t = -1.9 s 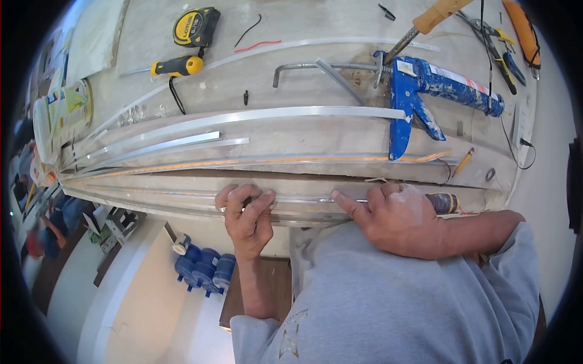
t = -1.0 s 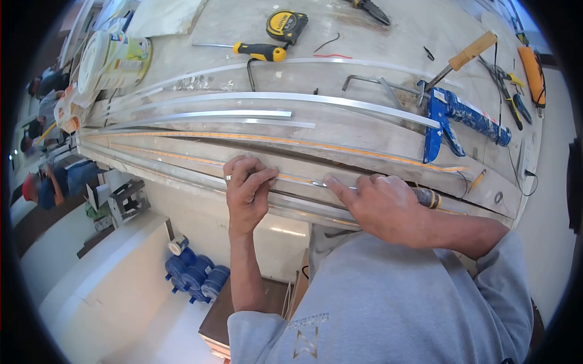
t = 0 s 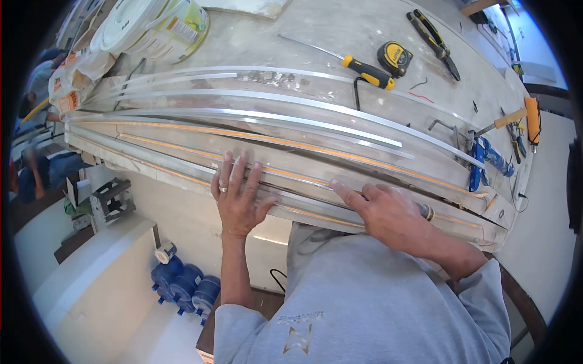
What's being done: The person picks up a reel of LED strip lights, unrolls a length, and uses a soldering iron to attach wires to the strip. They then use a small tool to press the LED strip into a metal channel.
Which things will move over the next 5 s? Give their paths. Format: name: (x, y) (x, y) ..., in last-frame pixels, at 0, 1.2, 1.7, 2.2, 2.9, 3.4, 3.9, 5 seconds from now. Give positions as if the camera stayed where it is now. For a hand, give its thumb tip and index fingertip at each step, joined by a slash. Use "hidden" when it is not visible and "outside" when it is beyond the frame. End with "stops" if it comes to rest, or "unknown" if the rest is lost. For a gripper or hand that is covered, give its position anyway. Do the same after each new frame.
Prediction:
screwdriver with dark handle: (387, 200) (350, 185) (356, 186) (349, 193) (286, 287) (324, 279) (341, 275) (385, 266)
left hand: (275, 190)/(259, 161) (206, 174)/(196, 148) (235, 184)/(210, 156) (170, 165)/(156, 142) (215, 169)/(219, 156) (211, 158)/(211, 155) (173, 149)/(175, 138) (306, 180)/(316, 175)
right hand: (367, 208)/(339, 180) (337, 196)/(308, 168) (346, 194)/(308, 170) (340, 195)/(306, 170) (274, 280)/(274, 261) (317, 274)/(319, 252) (335, 267)/(338, 252) (379, 260)/(381, 246)

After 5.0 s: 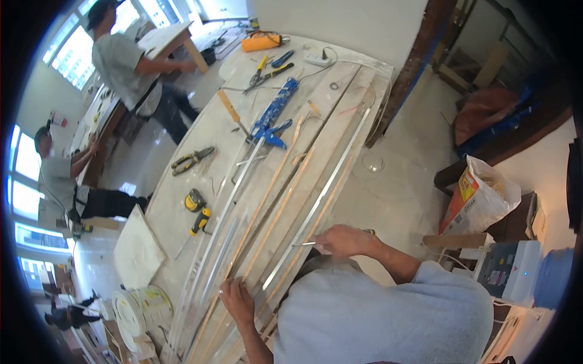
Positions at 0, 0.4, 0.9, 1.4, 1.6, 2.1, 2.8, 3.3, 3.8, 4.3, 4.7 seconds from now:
screwdriver with dark handle: (335, 239) (333, 240) (333, 240) (329, 236) (318, 242) (295, 288) (296, 344) (296, 343) (295, 344) (300, 346) (301, 346)
metal channel with orange LED strip: (281, 278) (281, 278) (281, 278) (281, 278) (281, 278) (281, 278) (281, 278) (281, 278) (247, 304) stops
left hand: (242, 284)/(239, 278) (246, 283)/(241, 275) (258, 271)/(252, 259) (267, 270)/(253, 259) (265, 275)/(247, 265) (232, 331)/(214, 326) (203, 363)/(197, 359) outside (230, 363)/(222, 361) stops
right hand: (323, 246)/(314, 241) (324, 245)/(312, 237) (323, 243)/(308, 235) (324, 242)/(309, 236) (315, 246)/(302, 240) (291, 291)/(281, 284) (295, 347)/(288, 340) (294, 346)/(286, 339) (293, 346)/(285, 340) (299, 348)/(289, 342) (299, 349)/(290, 342)

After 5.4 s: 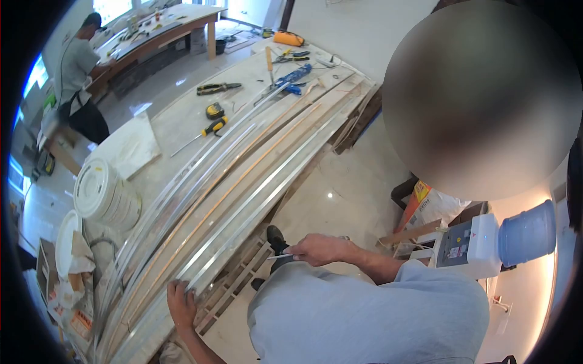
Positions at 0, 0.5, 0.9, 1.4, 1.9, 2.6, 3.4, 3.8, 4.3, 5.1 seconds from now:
screwdriver with dark handle: (308, 249) (307, 248) (309, 247) (286, 243) (290, 252) (296, 253) (288, 271) (249, 304) outside outside
metal channel with orange LED strip: (219, 255) (215, 257) (219, 259) (212, 243) (213, 243) (218, 239) (194, 259) stops
left hand: (190, 292)/(185, 282) (187, 291)/(185, 285) (191, 292)/(189, 289) (193, 287)/(187, 286) (192, 291)/(188, 290) (195, 291)/(191, 286) (234, 340)/(225, 335) outside/(233, 363) outside outside
right hand: (297, 256)/(291, 252) (297, 254)/(295, 251) (299, 253)/(286, 247) (283, 249)/(273, 246) (287, 257)/(278, 254) (294, 258)/(284, 254) (285, 274)/(279, 274) (249, 310)/(244, 308) outside outside

